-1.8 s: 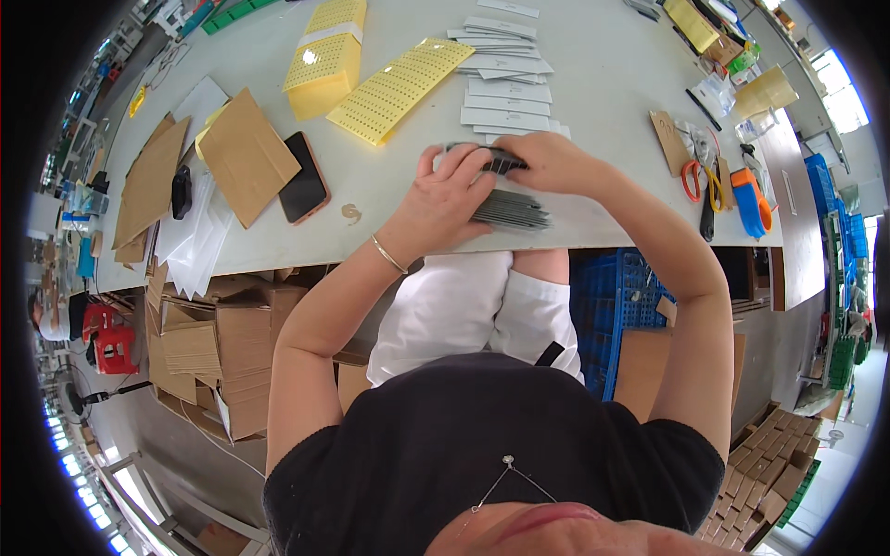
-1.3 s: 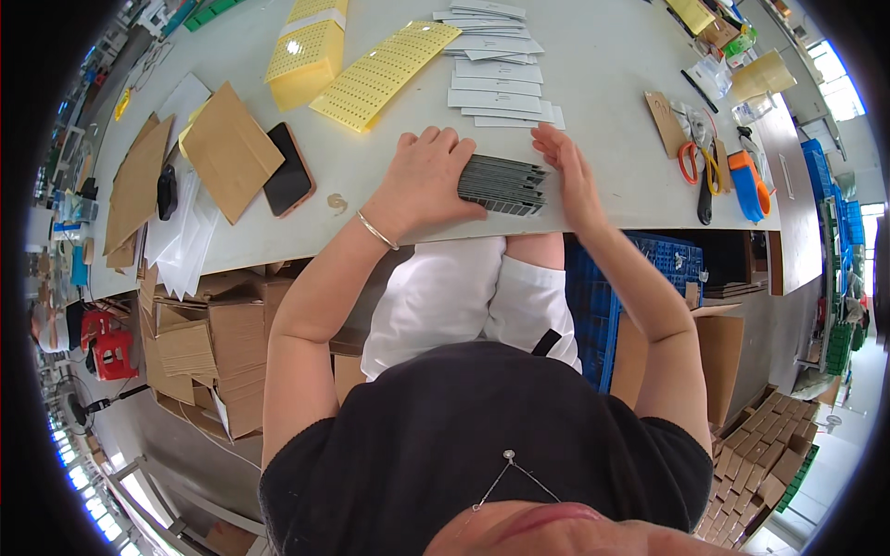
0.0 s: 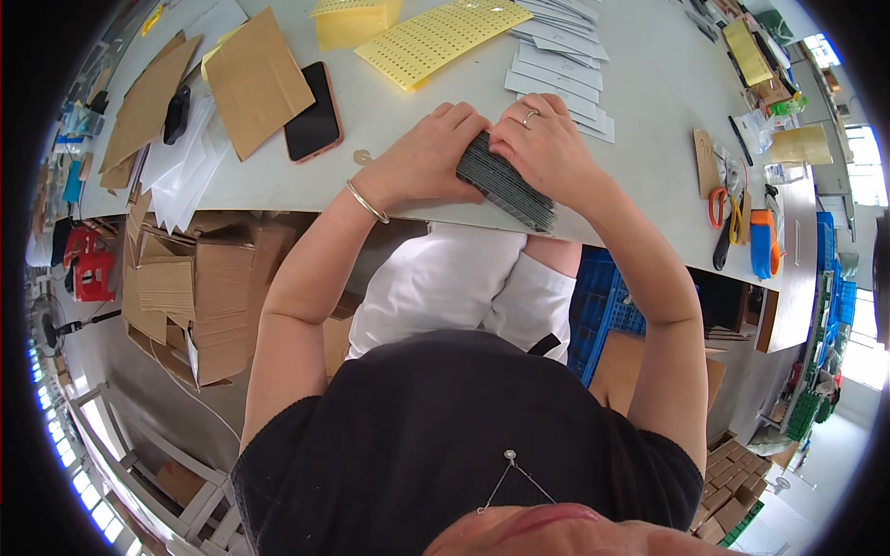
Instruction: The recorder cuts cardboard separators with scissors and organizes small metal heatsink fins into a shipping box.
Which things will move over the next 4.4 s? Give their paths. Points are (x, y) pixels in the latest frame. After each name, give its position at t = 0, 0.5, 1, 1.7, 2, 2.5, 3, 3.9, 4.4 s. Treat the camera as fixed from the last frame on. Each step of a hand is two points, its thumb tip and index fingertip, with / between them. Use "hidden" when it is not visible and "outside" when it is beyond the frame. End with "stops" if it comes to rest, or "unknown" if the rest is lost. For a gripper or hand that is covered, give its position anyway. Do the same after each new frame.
stack of thin dark panels: (506, 185) (506, 183) (509, 180) (501, 189) (488, 196) stops
left hand: (477, 191)/(491, 135) (476, 189)/(492, 132) (476, 188)/(490, 131) (466, 187)/(504, 164) (464, 204)/(502, 176) (458, 206)/(495, 178) (457, 204)/(495, 176) (453, 210)/(480, 171) (453, 210)/(480, 172)
right hand: (496, 145)/(502, 143) (504, 176)/(502, 168) (527, 108)/(519, 116) (517, 209)/(527, 175) (502, 210)/(514, 165) (501, 211)/(511, 163) (502, 209)/(511, 162) (490, 215)/(508, 165) (497, 209)/(509, 162)

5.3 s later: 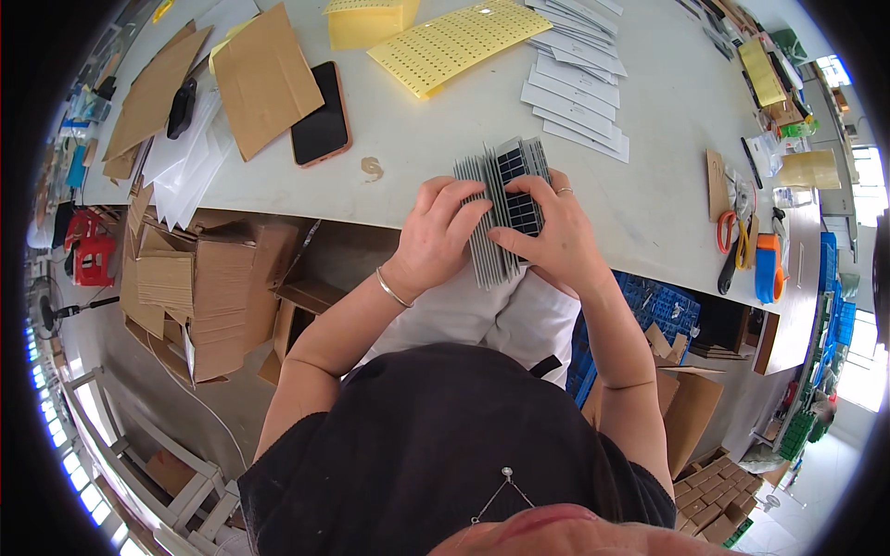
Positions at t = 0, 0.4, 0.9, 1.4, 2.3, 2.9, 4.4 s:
stack of thin dark panels: (501, 208) (500, 209) (509, 209) (511, 208) (507, 202) (601, 219) (683, 366)
left hand: (465, 224)/(484, 203) (464, 223)/(483, 202) (468, 221)/(490, 199) (471, 225)/(485, 208) (425, 169)/(467, 151) (560, 210)/(591, 179) (602, 223)/(641, 193)
right hand: (496, 234)/(516, 187) (500, 234)/(515, 187) (517, 222)/(512, 183) (493, 237)/(511, 181) (488, 232)/(502, 177) (596, 257)/(654, 214) (664, 383)/(697, 378)

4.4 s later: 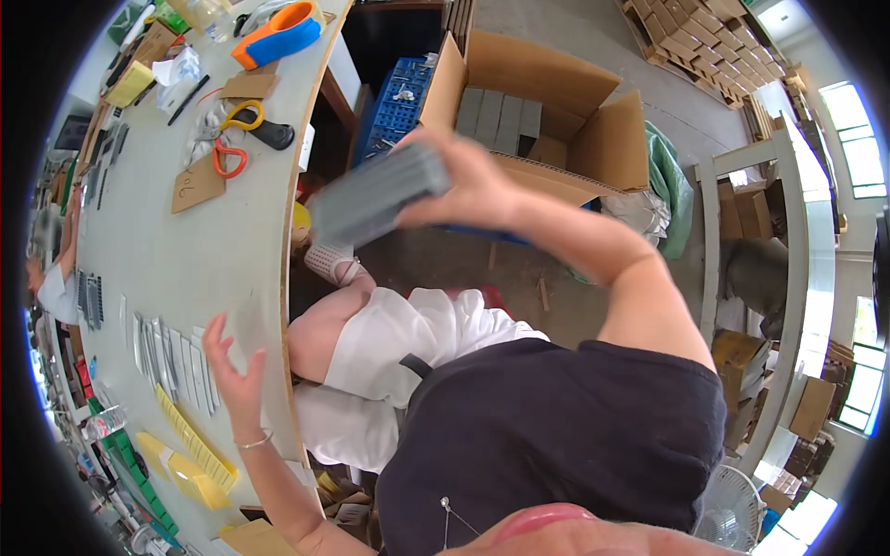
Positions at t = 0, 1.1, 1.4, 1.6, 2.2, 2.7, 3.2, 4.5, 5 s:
stack of thin dark panels: (378, 196) (530, 133) (532, 135) (516, 121) hidden hidden hidden hidden hidden
stack of thin dark panels with white backs: hidden hidden hidden hidden (283, 467) (293, 466) (264, 439) (237, 422) (241, 423)
small bunch of white-backed panels: (188, 368) (188, 368) (188, 368) (188, 368) (188, 368) (202, 374) (202, 390) hidden hidden
small pile of white-backed panels: (153, 353) (153, 353) (153, 353) (153, 353) (153, 353) (153, 353) (153, 353) (171, 424) (172, 485)
left hand: (257, 351)/(221, 318) (217, 500)/(213, 493) (220, 497)/(216, 490) (250, 491)/(236, 483) (308, 469)/(260, 442) (322, 452)/(284, 454) (288, 428)/(273, 430) (263, 405)/(248, 411) (265, 407)/(251, 412)
right hand: (409, 218)/(399, 154) (530, 169)/(525, 124) (527, 173)/(526, 126) (524, 160)/(513, 117) (238, 338)/(206, 341) (220, 348)/(191, 352) (212, 362)/(199, 365) (187, 340)/(176, 340) (178, 348)/(170, 351)

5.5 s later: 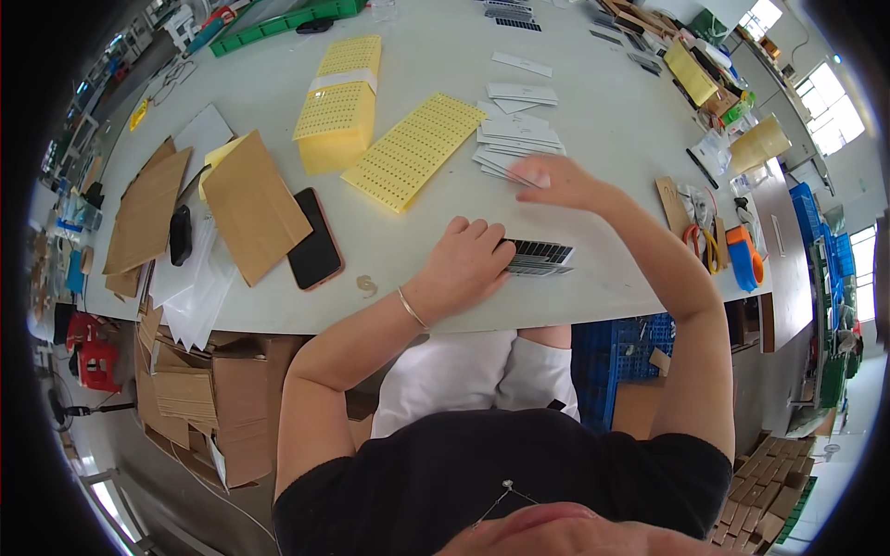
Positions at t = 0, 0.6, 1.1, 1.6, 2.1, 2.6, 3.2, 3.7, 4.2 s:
stack of thin dark panels with white backs: (534, 257) (528, 261) (531, 267) (523, 259) (523, 255) (519, 258) (514, 252) (504, 244) (495, 246)
small pile of white-backed panels: (516, 150) (502, 141) (488, 197) hidden hidden hidden hidden hidden hidden
few white-backed panels: (521, 95) (521, 95) (521, 95) (521, 95) (532, 104) (562, 143) hidden hidden hidden
left hand: (502, 275)/(502, 256) (501, 277)/(511, 241) (507, 277)/(509, 251) (498, 283)/(501, 227) (497, 280)/(502, 226) (495, 279)/(497, 229) (486, 277)/(486, 218) (488, 268)/(503, 202) (468, 261)/(481, 207)
right hand: (523, 208)/(513, 176) (533, 167)/(514, 132) (527, 214)/(514, 188) (530, 126)/(520, 104) (530, 120)/(532, 103) (560, 146)/(556, 133) (525, 227)/(512, 223) (553, 203)/(529, 186) (536, 213)/(517, 200)

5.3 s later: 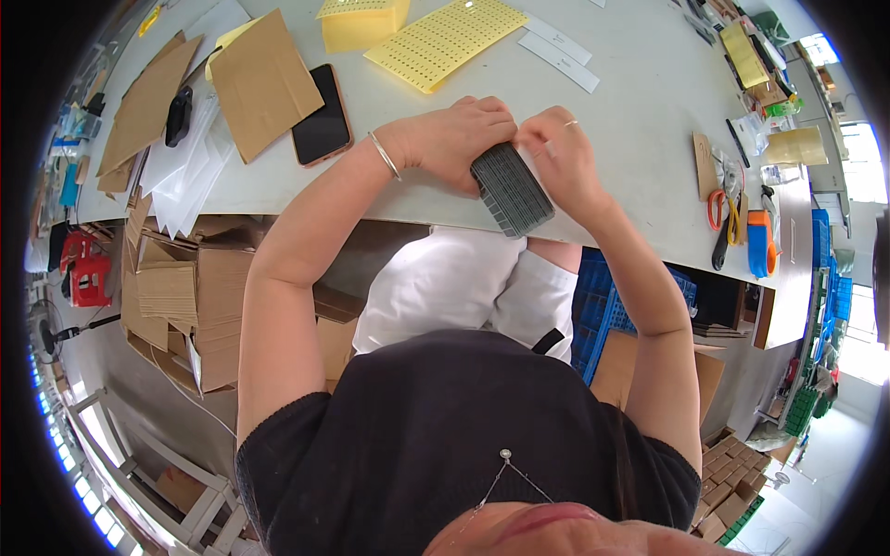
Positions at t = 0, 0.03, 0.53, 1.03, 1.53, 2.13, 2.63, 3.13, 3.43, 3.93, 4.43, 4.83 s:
stack of thin dark panels with white backs: (512, 189) (512, 189) (513, 194) (513, 195) (492, 185) (491, 185) (492, 183) stops
left hand: (482, 182)/(511, 148) (482, 182)/(511, 148) (480, 184)/(515, 147) (480, 184)/(517, 153) (475, 201)/(504, 172) (473, 205)/(503, 174) (463, 208)/(489, 183) (463, 210)/(489, 185) (466, 210)/(488, 184) (465, 213)/(480, 191) (466, 212)/(477, 192) (467, 210)/(483, 188)
right hand: (520, 139)/(523, 138) (530, 133)/(531, 134) (481, 159)/(505, 76) (516, 180)/(511, 164) (508, 194)/(507, 160) (515, 191)/(510, 152) (500, 207)/(507, 158) (500, 206)/(505, 158) (508, 197)/(498, 160) (495, 214)/(501, 171) (498, 212)/(502, 169) (514, 195)/(494, 159)

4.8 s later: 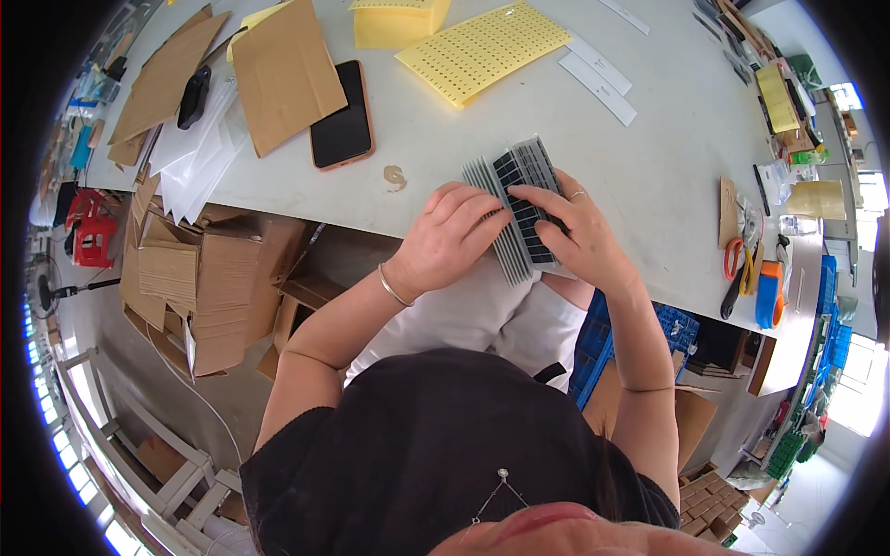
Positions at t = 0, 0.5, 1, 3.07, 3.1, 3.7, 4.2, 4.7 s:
stack of thin dark panels with white backs: (519, 207) (519, 206) (510, 208) (507, 204) (509, 203) (528, 202) (534, 216) (541, 231)
left hand: (485, 236)/(505, 216) (483, 237)/(504, 215) (462, 232)/(477, 223) (470, 249)/(485, 227) (471, 250)/(485, 229) (484, 208)/(484, 204) (507, 203)/(576, 176) (503, 232)/(573, 187)
right hand: (537, 228)/(521, 187) (513, 251)/(521, 191) (512, 248)/(517, 192) (516, 238)/(521, 184) (514, 239)/(519, 185) (515, 243)/(524, 173) (537, 235)/(544, 173) (627, 37)/(629, 28)

